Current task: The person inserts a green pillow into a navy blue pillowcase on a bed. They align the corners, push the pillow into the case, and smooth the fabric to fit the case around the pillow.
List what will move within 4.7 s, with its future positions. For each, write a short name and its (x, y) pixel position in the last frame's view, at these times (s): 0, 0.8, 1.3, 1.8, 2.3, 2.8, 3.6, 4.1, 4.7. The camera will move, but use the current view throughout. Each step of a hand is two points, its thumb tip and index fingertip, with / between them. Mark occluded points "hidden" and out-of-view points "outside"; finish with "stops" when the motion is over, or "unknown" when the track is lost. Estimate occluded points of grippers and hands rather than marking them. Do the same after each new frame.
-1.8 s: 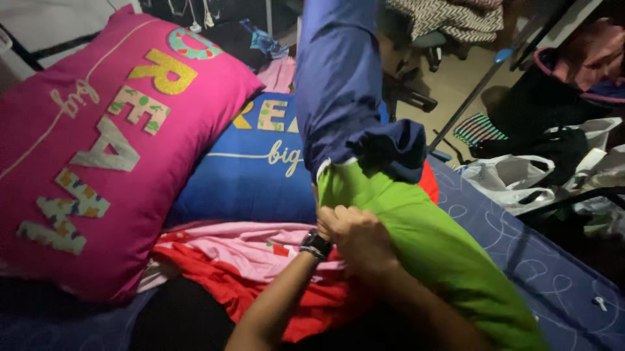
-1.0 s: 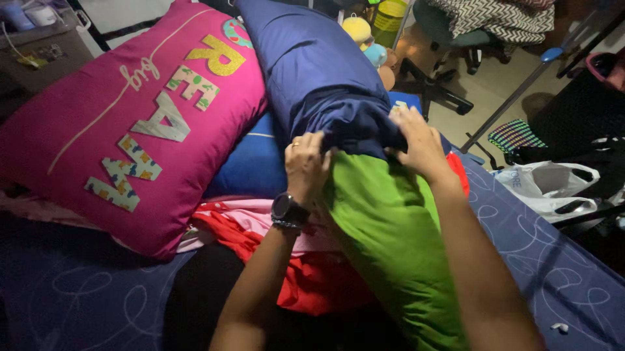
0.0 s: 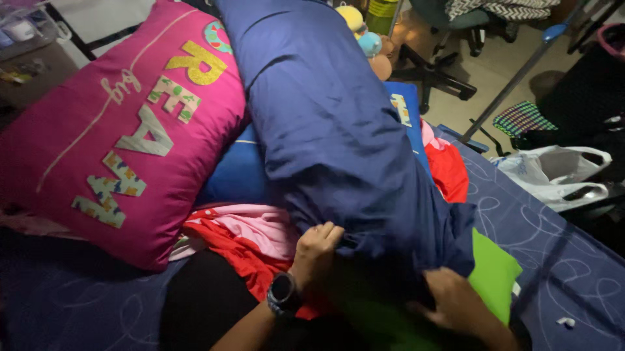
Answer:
navy blue pillowcase: (332, 137) (319, 138) (324, 140) (327, 135) (326, 136) (324, 137) (320, 133) (322, 138) (327, 142)
left hand: (344, 248)/(343, 234) (322, 191)/(310, 174) (334, 198)/(329, 191) (353, 207)/(344, 192) (354, 216)/(355, 216) (369, 214)/(369, 208) (348, 226)/(345, 220) (330, 238)/(328, 236) (324, 221)/(322, 230)
right hand: (414, 304)/(419, 274) (375, 180)/(373, 172) (370, 188)/(377, 178) (390, 180)/(389, 179) (392, 211)/(391, 211) (389, 206)/(388, 204) (368, 214)/(378, 220) (375, 210)/(383, 220) (376, 207)/(386, 217)

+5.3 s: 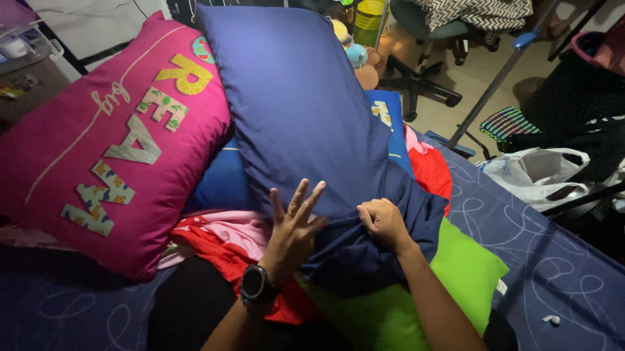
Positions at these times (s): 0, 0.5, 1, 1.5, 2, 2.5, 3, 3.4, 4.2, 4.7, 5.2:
green pillow: (395, 312) (395, 312) (395, 312) (395, 312) (395, 312) (407, 308) (335, 287) (286, 290) (256, 273) (274, 269) (286, 276)
navy blue pillowcase: (308, 141) (306, 146) (308, 139) (317, 140) (321, 145) (320, 146) (333, 141) (285, 142) (293, 134) (304, 134) (302, 141)
left hand: (311, 222)/(330, 213) (319, 233)/(321, 196) (331, 234)/(316, 202) (323, 228)/(324, 228) (325, 242)/(318, 230) (307, 229)/(276, 211) (289, 135)/(287, 129) (216, 146)/(200, 130) (383, 205)/(383, 202) (386, 246)/(390, 231) (387, 239)/(388, 234)
right hand: (358, 208)/(370, 219) (361, 204)/(372, 212) (368, 207)/(380, 213) (399, 175)/(394, 167) (414, 191)/(423, 204) (407, 191)/(419, 173) (425, 167)/(426, 161) (346, 174)/(355, 170) (366, 196)/(377, 180) (386, 193)/(389, 184) (386, 194)/(387, 187)

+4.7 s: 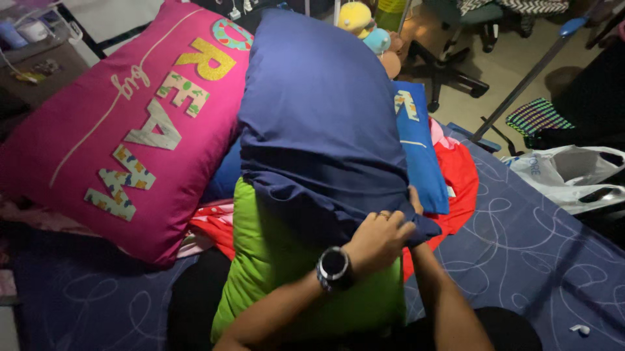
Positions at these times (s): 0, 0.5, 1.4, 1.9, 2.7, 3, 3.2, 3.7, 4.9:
green pillow: (288, 268) (298, 272) (321, 299) (337, 296) (326, 318) (318, 328) (310, 342) outside outside
navy blue pillowcase: (322, 127) (319, 133) (319, 128) (320, 128) (323, 150) (324, 163) (324, 161) (326, 169) (328, 175)
left hand: (404, 249)/(408, 234) (403, 239)/(403, 234) (359, 223)/(362, 213) (354, 222)/(357, 207) (271, 283)/(271, 260) (246, 253)/(226, 226) (265, 241)/(264, 225) (283, 314)/(284, 312) (263, 309)/(274, 299)
right hand: (403, 191)/(408, 182) (403, 192)/(404, 185) (401, 211)/(399, 203) (389, 236)/(386, 227) (367, 282)/(355, 269) (400, 291)/(386, 280) (366, 291)/(364, 267) (309, 307)/(305, 301) (391, 300)/(392, 278)

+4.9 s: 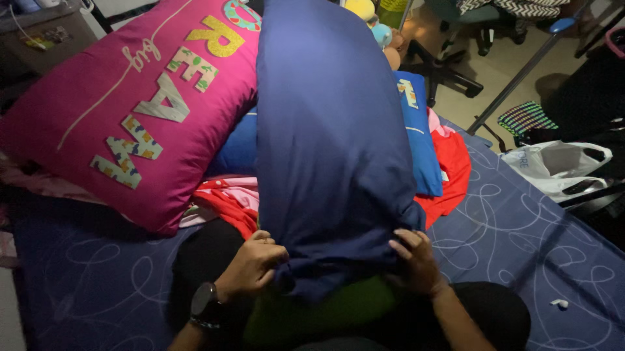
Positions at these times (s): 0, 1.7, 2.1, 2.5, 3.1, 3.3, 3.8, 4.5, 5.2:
green pillow: (327, 314) (336, 288) (349, 285) (344, 288) (440, 158) (469, 160) (430, 198) (383, 173) (365, 220)
navy blue pillowcase: (334, 146) (329, 130) (329, 130) (340, 128) (345, 34) (385, 13) (448, 80) (408, 43) (362, 89)
left hand: (271, 269)/(281, 260) (310, 264)/(317, 254) (325, 259)/(326, 250) (309, 252)/(315, 246) (371, 237)/(354, 194) (365, 208)/(387, 209) (391, 142)/(396, 127) (336, 133)/(325, 112) (318, 166)/(322, 153)
right hand: (390, 264)/(392, 242) (372, 280)/(374, 277) (358, 273)/(359, 270) (366, 269)/(367, 265) (389, 252)/(389, 249) (394, 243)/(393, 240) (423, 217)/(422, 215) (427, 206)/(426, 204) (482, 245)/(480, 241)

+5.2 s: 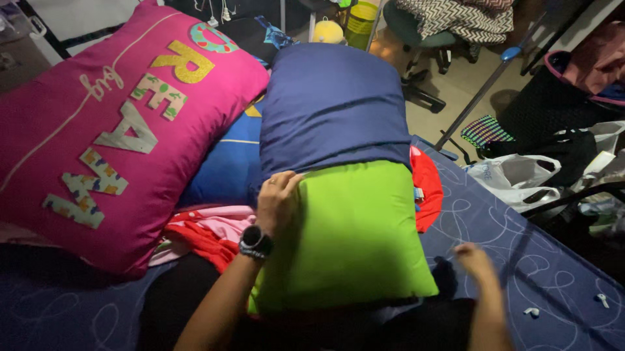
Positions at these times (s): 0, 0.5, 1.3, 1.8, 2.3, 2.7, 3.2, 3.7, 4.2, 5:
green pillow: (347, 239) (342, 241) (336, 259) (334, 259) (338, 270) (337, 272) (344, 261) (351, 266) (327, 260) (343, 255)
navy blue pillowcase: (334, 109) (330, 109) (331, 130) (329, 127) (331, 133) (331, 134) (330, 129) (334, 134) (327, 132) (320, 120)
left hand: (295, 187)/(299, 174) (325, 157)/(328, 151) (300, 203)/(303, 193) (260, 204)/(261, 200) (279, 237)/(271, 238) (282, 244)/(279, 242) (331, 218)/(336, 209) (352, 241)/(363, 234) (406, 253)/(392, 208) (342, 181)/(340, 172)
right hand: (456, 250)/(454, 245) (363, 185)/(370, 168) (415, 216)/(415, 201) (401, 209)/(400, 198) (305, 225)/(309, 208) (323, 215)/(324, 199) (409, 213)/(413, 199) (405, 205)/(407, 196) (389, 202)/(390, 188) (385, 209)/(388, 203)

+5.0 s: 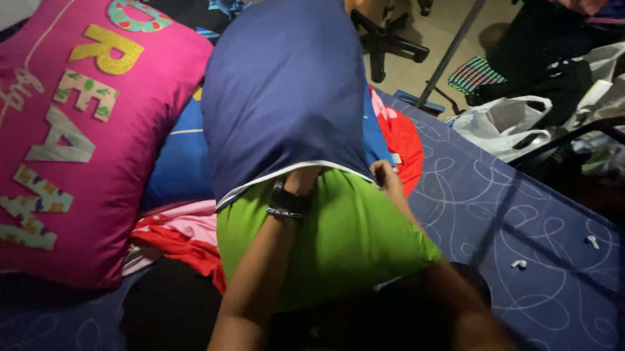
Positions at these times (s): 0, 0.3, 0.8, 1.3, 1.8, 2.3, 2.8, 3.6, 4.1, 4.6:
green pillow: (327, 234) (327, 228) (340, 229) (316, 223) (309, 209) (307, 204) (315, 215) (316, 235) (313, 238) (335, 227)
navy blue pillowcase: (285, 93) (283, 85) (299, 94) (288, 96) (296, 87) (298, 92) (307, 98) (305, 108) (297, 112) (303, 102)
left hand: (321, 155)/(318, 146) (308, 138)/(303, 127) (350, 155)/(340, 137) (377, 238)/(398, 215) (357, 231)/(386, 218) (359, 229)/(369, 212) (371, 233)/(382, 217) (391, 243)/(395, 210) (394, 232)/(402, 217) (273, 224)/(269, 215)
right hand: (364, 182)/(368, 175) (364, 208)/(364, 202) (403, 222)/(401, 208) (395, 207)/(396, 193) (383, 221)/(383, 209) (385, 220)/(379, 213) (384, 225)/(389, 225) (407, 202)/(408, 213) (396, 233)/(405, 217) (318, 295)/(298, 285)

